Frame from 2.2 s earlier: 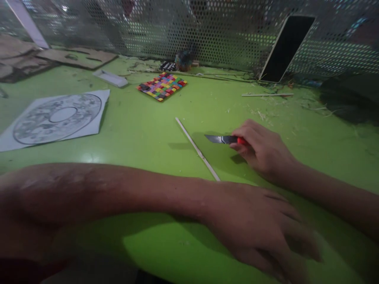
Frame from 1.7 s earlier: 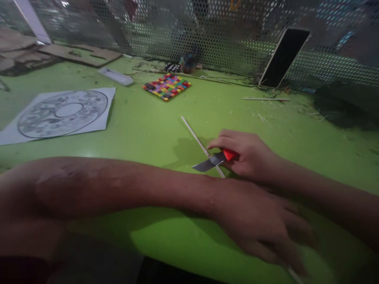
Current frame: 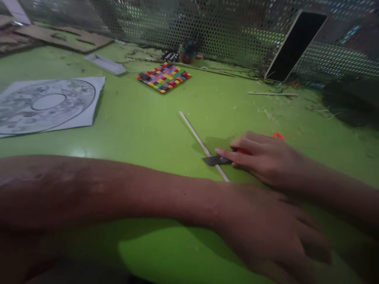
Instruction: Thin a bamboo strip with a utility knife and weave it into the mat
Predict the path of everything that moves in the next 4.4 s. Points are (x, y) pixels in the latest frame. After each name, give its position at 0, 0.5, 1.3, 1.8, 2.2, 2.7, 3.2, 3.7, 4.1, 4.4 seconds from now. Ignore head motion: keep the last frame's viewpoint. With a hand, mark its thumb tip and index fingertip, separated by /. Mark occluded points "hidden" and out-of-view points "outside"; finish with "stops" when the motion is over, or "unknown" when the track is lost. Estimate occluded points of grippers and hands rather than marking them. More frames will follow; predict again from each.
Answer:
red utility knife: (237, 154) (237, 154) (240, 152) (238, 153) (238, 152) (235, 151) (231, 150) (223, 141) (235, 151) (235, 153)
left hand: outside (305, 275)/outside (312, 280)/outside (306, 266)/outside (305, 272)/outside (300, 264)/outside (305, 275)/outside (312, 272)/outside (306, 268)/outside (307, 269)/outside
right hand: (237, 163)/(215, 152) (237, 174)/(213, 154) (236, 162)/(218, 154) (238, 166)/(215, 156) (236, 160)/(215, 155) (230, 155)/(214, 152) (223, 156)/(212, 153) (215, 147)/(205, 143) (229, 158)/(218, 159) (227, 158)/(215, 159)

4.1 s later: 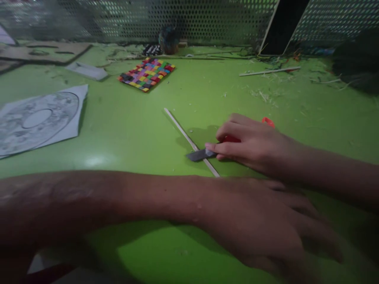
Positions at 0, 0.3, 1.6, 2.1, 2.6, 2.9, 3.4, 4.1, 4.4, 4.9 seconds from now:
left hand: (308, 268)/outside (309, 269)/outside (308, 270)/outside (304, 269)/outside (302, 262)/outside (301, 272)/outside (295, 265)/outside (290, 272)/outside (294, 268)/outside (290, 270)/outside
right hand: (218, 151)/(209, 153) (215, 151)/(206, 153) (216, 150)/(204, 153) (212, 152)/(201, 151) (225, 163)/(211, 136) (232, 154)/(218, 140) (235, 150)/(215, 140) (235, 145)/(218, 137) (234, 150)/(217, 144) (229, 148)/(215, 142)

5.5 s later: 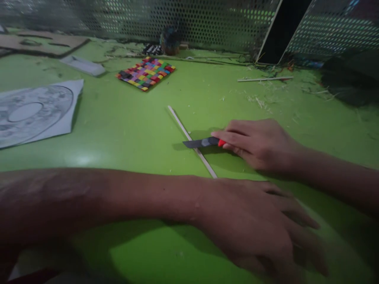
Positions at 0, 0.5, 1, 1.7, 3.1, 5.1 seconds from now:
red utility knife: (221, 143) (227, 150) (224, 152) (219, 153) (218, 133) (276, 116)
left hand: (285, 269)/outside (288, 274)/outside (279, 267)/outside (280, 275)/outside (288, 274)/outside unknown
right hand: (223, 147)/(210, 138) (227, 154)/(215, 146) (223, 154)/(214, 148) (222, 152)/(209, 147) (219, 137)/(207, 127) (268, 116)/(264, 116)

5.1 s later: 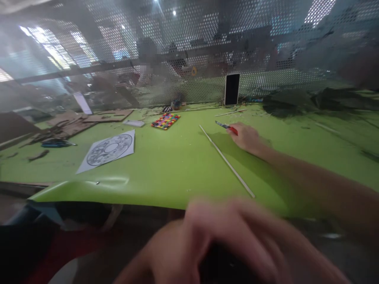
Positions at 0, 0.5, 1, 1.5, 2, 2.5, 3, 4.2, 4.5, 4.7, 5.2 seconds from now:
red utility knife: (232, 129) (231, 131) (232, 134) (233, 131) (230, 127) (220, 143) (216, 143) (217, 148) stops
long bamboo strip: (223, 157) (226, 163) (220, 152) (221, 148) (219, 162) (219, 165) (218, 167) stops
left hand: (255, 260)/(262, 203) (209, 143)/(212, 144) (203, 144)/(203, 147) (204, 147)/(202, 148) (199, 142)/(200, 143) (199, 144)/(202, 145) stops
right hand: (226, 130)/(228, 130) (227, 131)/(228, 130) (227, 133)/(228, 132) (228, 132)/(229, 134) (229, 127)/(227, 130) (216, 144)/(211, 143) (213, 144)/(205, 144) (216, 146)/(207, 147) (217, 147)/(207, 148) stops

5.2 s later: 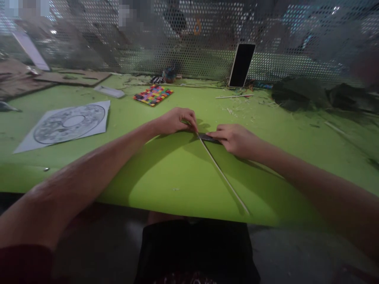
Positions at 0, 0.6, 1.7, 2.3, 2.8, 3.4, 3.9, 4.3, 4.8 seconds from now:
red utility knife: (216, 140) (216, 148) (217, 134) (215, 134) (217, 134) (219, 138) (229, 153) (213, 132) (218, 137)
right hand: (218, 138)/(205, 137) (218, 145)/(203, 144) (212, 132)/(214, 135) (209, 134)/(214, 136) (211, 136)/(217, 138) (213, 140)/(219, 142) (221, 156)/(226, 154) (206, 137)/(207, 134) (212, 139)/(214, 141)

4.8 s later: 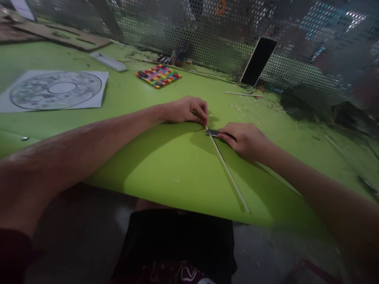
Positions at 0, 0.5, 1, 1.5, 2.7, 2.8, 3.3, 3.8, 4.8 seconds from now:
red utility knife: (224, 134) (228, 141) (231, 169) (224, 140) (241, 173) (242, 174) (247, 186) (260, 195) (258, 192)
long bamboo strip: (222, 160) (221, 161) (219, 157) (219, 157) (219, 156) (219, 155) (217, 156) (215, 155) (212, 153)
right hand: (218, 136)/(218, 137) (223, 144)/(221, 142) (228, 172)/(230, 168) (218, 142)/(219, 142) (236, 177)/(235, 173) (237, 178)/(236, 174) (244, 191)/(245, 188) (252, 198)/(246, 188) (251, 193)/(247, 185)

